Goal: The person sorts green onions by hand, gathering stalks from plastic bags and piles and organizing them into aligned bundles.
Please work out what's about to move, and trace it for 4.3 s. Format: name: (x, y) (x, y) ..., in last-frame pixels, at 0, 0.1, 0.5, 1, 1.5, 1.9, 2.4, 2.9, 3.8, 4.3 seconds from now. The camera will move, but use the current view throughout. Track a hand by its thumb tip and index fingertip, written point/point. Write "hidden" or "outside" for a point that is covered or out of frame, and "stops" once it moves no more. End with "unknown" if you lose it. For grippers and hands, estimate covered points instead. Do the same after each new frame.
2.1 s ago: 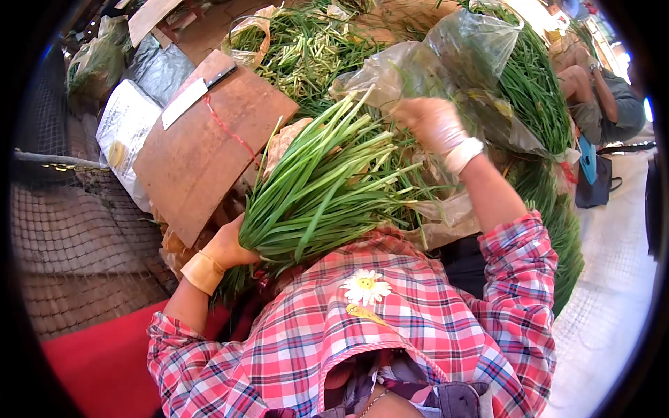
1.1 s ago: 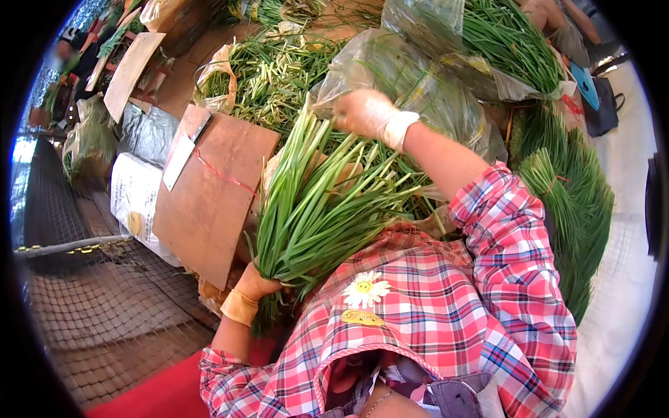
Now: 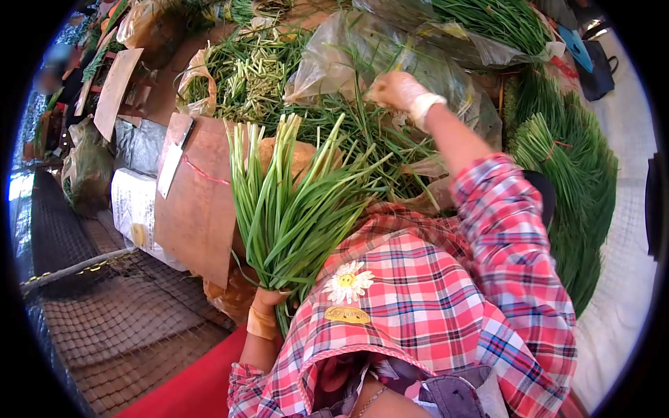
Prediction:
bunch of green onions: (287, 214) (286, 213) (288, 192) (280, 155) (271, 193) (276, 199) (277, 197) (277, 201) (224, 150) (338, 142)
left hand: (296, 280)/(294, 256) (295, 278)/(293, 254) (296, 260)/(293, 232) (307, 274)/(305, 225) (277, 266)/(280, 237) (280, 265)/(280, 238) (279, 264)/(282, 238) (282, 269)/(276, 234) (249, 269)/(253, 216) (302, 216)/(292, 158)
right hand: (373, 106)/(375, 106) (396, 143)/(410, 144) (350, 187)/(327, 161) (289, 146)/(274, 129) (331, 127)/(332, 135) (415, 92)/(408, 95) (364, 174)/(359, 157) (354, 142)/(358, 138) (348, 149)/(323, 140) (353, 150)/(315, 135)

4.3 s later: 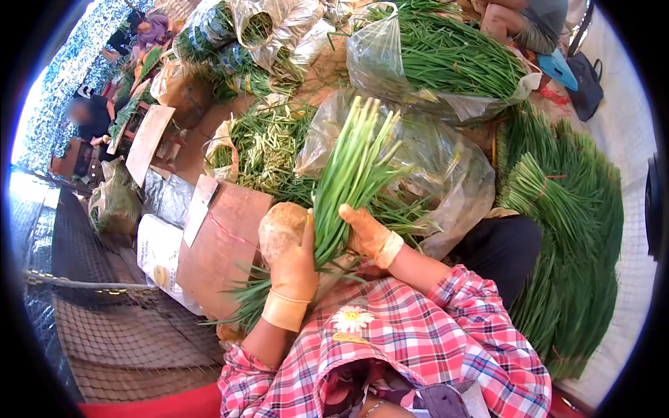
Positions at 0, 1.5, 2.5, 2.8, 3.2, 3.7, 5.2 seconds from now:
bunch of green onions: (337, 204) (290, 222) (341, 203) (350, 206) (342, 204) (324, 208) (296, 244)
left hand: (310, 266)/(301, 218) (307, 270)/(317, 261) (348, 268)/(325, 238) (354, 274)/(329, 233) (364, 281)/(352, 245) (335, 275)/(330, 249) (285, 304)/(286, 280)
right hand: (343, 209)/(318, 199) (370, 222)/(381, 242) (383, 164)/(343, 169) (373, 198)/(342, 195) (358, 205)/(335, 198) (401, 139)/(416, 103) (323, 209)/(323, 202)

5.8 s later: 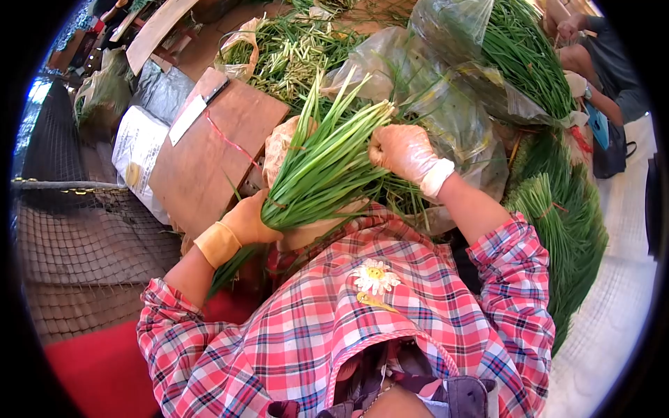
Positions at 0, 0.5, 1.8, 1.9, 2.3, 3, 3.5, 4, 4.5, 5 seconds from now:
right hand: (378, 146)/(385, 146) (471, 184)/(474, 183) (460, 155)/(463, 149) (451, 170)/(454, 159) (333, 161)/(342, 153) (324, 160)/(346, 144) (326, 141)/(322, 154) (421, 176)/(415, 172) (318, 199)/(335, 195) (451, 197)/(446, 204)

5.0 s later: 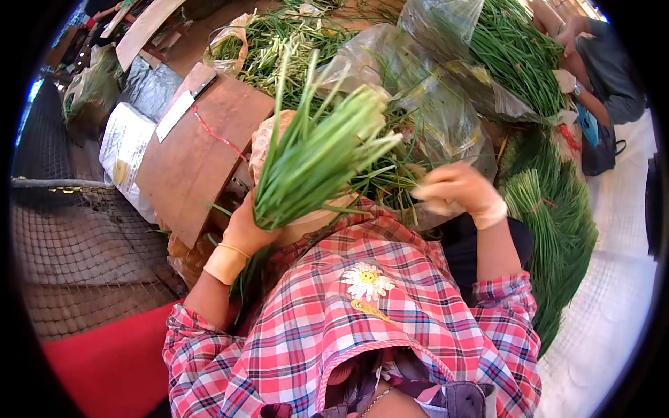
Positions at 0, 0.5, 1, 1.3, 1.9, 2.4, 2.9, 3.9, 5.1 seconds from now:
bunch of green onions: (305, 169) (300, 159) (297, 156) (297, 151) (367, 138) (475, 128) (496, 149) (425, 179) (424, 171)
left hand: (281, 225)/(262, 185) (283, 224)/(275, 180) (290, 219)/(278, 182) (290, 221)/(279, 179) (336, 214)/(317, 165) (415, 220)/(410, 156) (378, 99)/(410, 76) (350, 104)/(374, 111) (398, 113)/(391, 79)
right hand: (443, 190)/(438, 197) (359, 156)/(359, 151) (355, 116)/(357, 113) (365, 201)/(365, 197) (402, 173)/(345, 134) (498, 139)/(446, 95) (500, 146)/(466, 148) (418, 132)/(419, 102) (402, 136)/(407, 101)

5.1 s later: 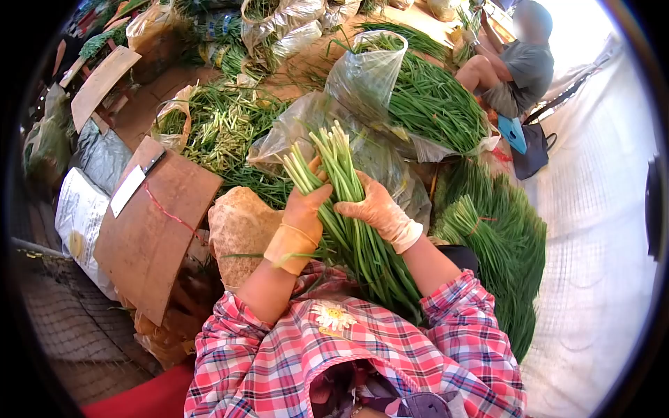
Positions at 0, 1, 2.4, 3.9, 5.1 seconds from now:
bunch of green onions: (361, 230) (362, 237) (359, 247) (309, 4) (247, 159)
left hand: (332, 187)/(324, 156) (353, 195)/(350, 164) (333, 212)/(336, 175) unknown
right hand: (339, 206)/(338, 173) (337, 175)/(348, 170) (278, 174)/(263, 141) (367, 248)/(343, 236) (270, 187)/(252, 177)

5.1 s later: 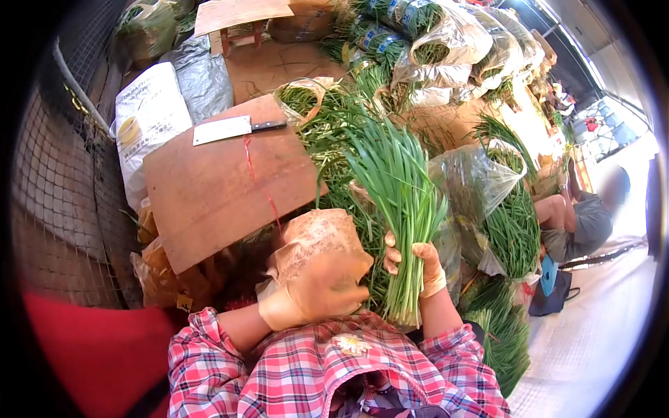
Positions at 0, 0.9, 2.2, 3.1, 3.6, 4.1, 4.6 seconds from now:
bunch of green onions: (406, 209) (441, 231) (450, 236) (453, 240) (439, 234) (420, 215) (394, 197)
left hand: (360, 301)/(371, 276) (446, 271)/(453, 255) (446, 286)/(455, 270) (445, 294)/(459, 273) (440, 269)/(450, 252) (436, 251)/(440, 234) (409, 191)/(414, 186)
right hand: (418, 247)/(395, 223) (481, 244)/(475, 241) (525, 200)/(522, 200) (484, 203)/(485, 206) (529, 222)/(530, 230) (450, 235)/(447, 230) (510, 258)/(502, 249)

